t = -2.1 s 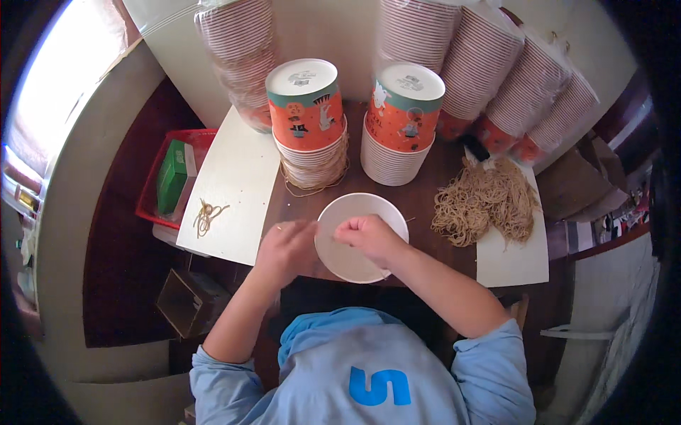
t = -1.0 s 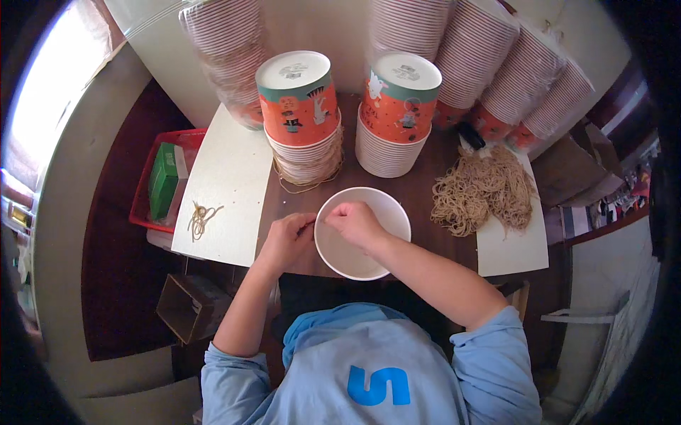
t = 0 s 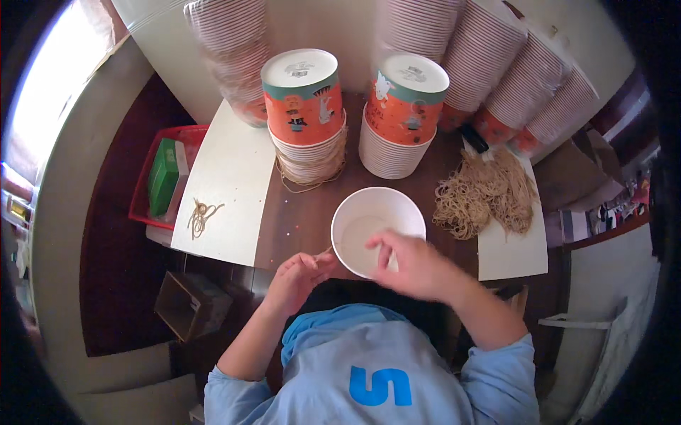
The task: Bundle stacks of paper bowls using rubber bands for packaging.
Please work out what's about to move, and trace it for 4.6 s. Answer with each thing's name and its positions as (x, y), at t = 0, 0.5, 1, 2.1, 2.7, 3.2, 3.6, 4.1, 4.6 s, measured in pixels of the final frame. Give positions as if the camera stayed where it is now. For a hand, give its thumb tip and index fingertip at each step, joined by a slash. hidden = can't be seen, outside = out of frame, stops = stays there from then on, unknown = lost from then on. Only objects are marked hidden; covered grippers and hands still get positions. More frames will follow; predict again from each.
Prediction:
paper bucket with white interior: (378, 232) (360, 204) (358, 204) (357, 209) (361, 208) stops
piece of tan twine: (330, 250) (351, 262) (355, 261) (357, 260) (362, 266) (366, 264) (364, 259) (356, 256) (356, 258)
left hand: (313, 264)/(314, 267) (347, 282)/(349, 285) (353, 286)/(352, 282) (357, 264)/(359, 267) (354, 278)/(360, 256) (361, 274)/(366, 257) (360, 269)/(359, 260) (353, 263)/(357, 265) (352, 270)/(353, 269)
right hand: (371, 275)/(371, 249) (368, 277)/(366, 268) (362, 271)/(364, 270) (358, 284)/(358, 280) (363, 288)/(366, 284) (370, 280)/(372, 278) (370, 269)/(373, 268) (362, 260)/(356, 254) (357, 268)/(349, 264)

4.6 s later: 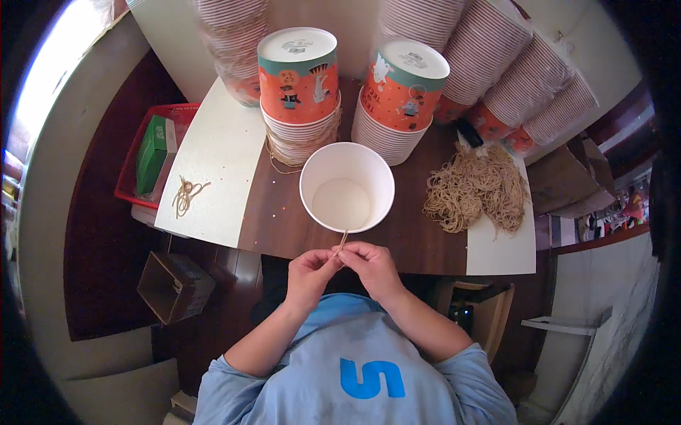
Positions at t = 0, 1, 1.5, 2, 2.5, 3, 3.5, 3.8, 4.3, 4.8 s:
left hand: (336, 256)/(338, 256) (334, 253)/(332, 256) (336, 253)/(331, 252) (337, 258)/(331, 250) (328, 256)/(329, 252) (336, 263)/(334, 245) (332, 257)/(332, 252) (327, 252)/(327, 248) (330, 252)/(330, 244) (340, 248)/(340, 244)
right hand: (342, 254)/(333, 249) (345, 247)/(340, 251) (345, 242)/(338, 247) (344, 242)/(334, 243) (345, 243)/(337, 246) (346, 245)/(341, 248) (345, 243)/(339, 244) (355, 239)/(350, 239) (347, 244)/(338, 244) (347, 251)/(346, 249)

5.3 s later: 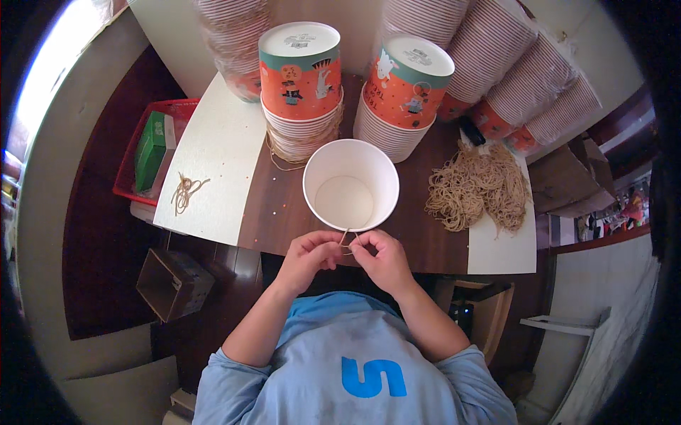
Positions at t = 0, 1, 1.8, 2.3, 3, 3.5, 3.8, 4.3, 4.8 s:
paper bucket with white interior: (351, 185) (350, 183) (349, 185) (349, 184) (348, 204) (343, 212) (348, 209) (387, 220) (386, 225)
piece of tan twine: (347, 243) (348, 244) (343, 244) (337, 252) (346, 269) (346, 280) (344, 276) (354, 251) (386, 232)
left hand: (336, 243)/(341, 242) (331, 244)/(334, 249) (333, 251)/(337, 252) (325, 271)/(327, 274) (338, 280)/(340, 279) (336, 294)/(339, 296) (325, 301)/(328, 305) (277, 269)/(277, 269) (340, 232)/(342, 238)
right hand: (353, 247)/(355, 244) (354, 252)/(360, 236) (349, 250)/(351, 247) (351, 256)/(349, 243) (343, 275)/(342, 266) (347, 268)/(348, 262) (362, 254)/(364, 252) (427, 230)/(420, 217) (385, 219)/(378, 219)

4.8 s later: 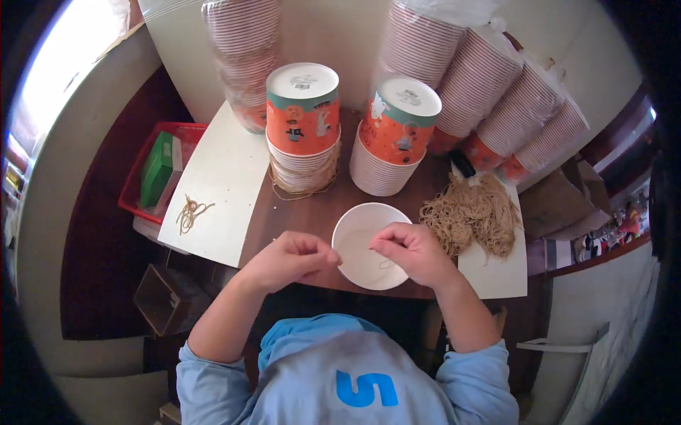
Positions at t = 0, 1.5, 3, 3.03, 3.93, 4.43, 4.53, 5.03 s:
paper bucket with white interior: (373, 245) (373, 245) (347, 265) (346, 266) (344, 276) (355, 268) (357, 267) (368, 249)
piece of tan twine: (375, 258) (351, 269) (375, 280) (375, 281) (372, 293) (384, 281) (385, 276) (385, 236)
left hand: (333, 257)/(335, 263) (336, 267)/(346, 267) (311, 252)/(320, 237) (311, 253)/(321, 237) (324, 248)/(317, 248) (328, 249)/(319, 243) (327, 247)/(315, 232) (296, 245)/(289, 252)
right hand: (374, 246)/(368, 246) (360, 272)/(359, 268) (384, 256)/(386, 257) (384, 258)/(386, 257) (383, 270)/(386, 269) (389, 256)/(392, 255) (389, 249)/(392, 248) (375, 235)/(377, 231)

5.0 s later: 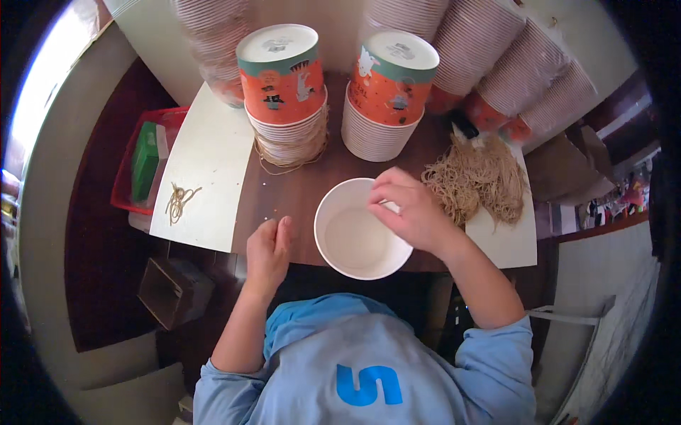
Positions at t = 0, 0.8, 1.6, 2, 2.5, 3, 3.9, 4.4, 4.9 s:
paper bucket with white interior: (364, 228) (365, 230) (366, 230) (366, 230) (369, 230) (385, 185) (381, 198) stops
piece of tan twine: (385, 207) (325, 219) (325, 219) (323, 219) (322, 224) (348, 231) (336, 232) (347, 221) (349, 236)
left hand: (289, 223)/(283, 232) (310, 223)/(314, 215) (311, 225)/(313, 215) (311, 226)/(313, 215) (313, 230)/(316, 220) (316, 251)/(319, 252) (345, 235)/(349, 232) (341, 232)/(344, 233) (341, 250)/(341, 245)
right hand: (374, 208)/(376, 202) (331, 221)/(333, 218) (330, 220)/(332, 219) (329, 221)/(331, 220) (327, 222)/(328, 221) (384, 219)/(378, 207) (340, 228)/(338, 222) (358, 239)/(357, 233) (360, 261)/(361, 257)

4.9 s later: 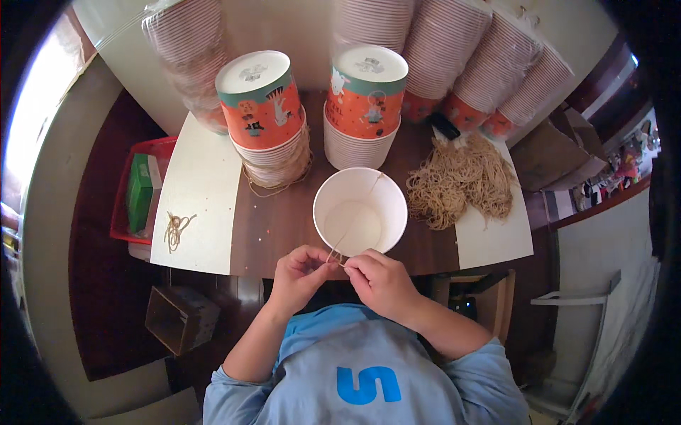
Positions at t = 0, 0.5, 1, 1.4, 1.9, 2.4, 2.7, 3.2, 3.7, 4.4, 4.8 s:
paper bucket with white interior: (360, 214) (355, 203) (342, 204) (339, 199) (339, 200) (339, 200) (339, 200) stops
left hand: (331, 264)/(331, 259) (321, 261)/(319, 257) (322, 262)/(317, 260) (323, 262)/(318, 260) (325, 265)/(320, 262) (327, 267)/(323, 262) (320, 263)/(319, 263) (316, 257)/(313, 257) (319, 259)/(318, 254) (321, 255)/(325, 251) (324, 259)/(326, 259)
right hand: (350, 273)/(351, 268) (337, 260)/(340, 261) (328, 263)/(322, 258) (332, 253)/(327, 258) (338, 254)/(330, 257) (338, 255)/(330, 258) (338, 251)/(328, 253) (342, 262)/(345, 255) (338, 260)/(338, 256) (345, 259)/(347, 256) (345, 261)/(345, 258)

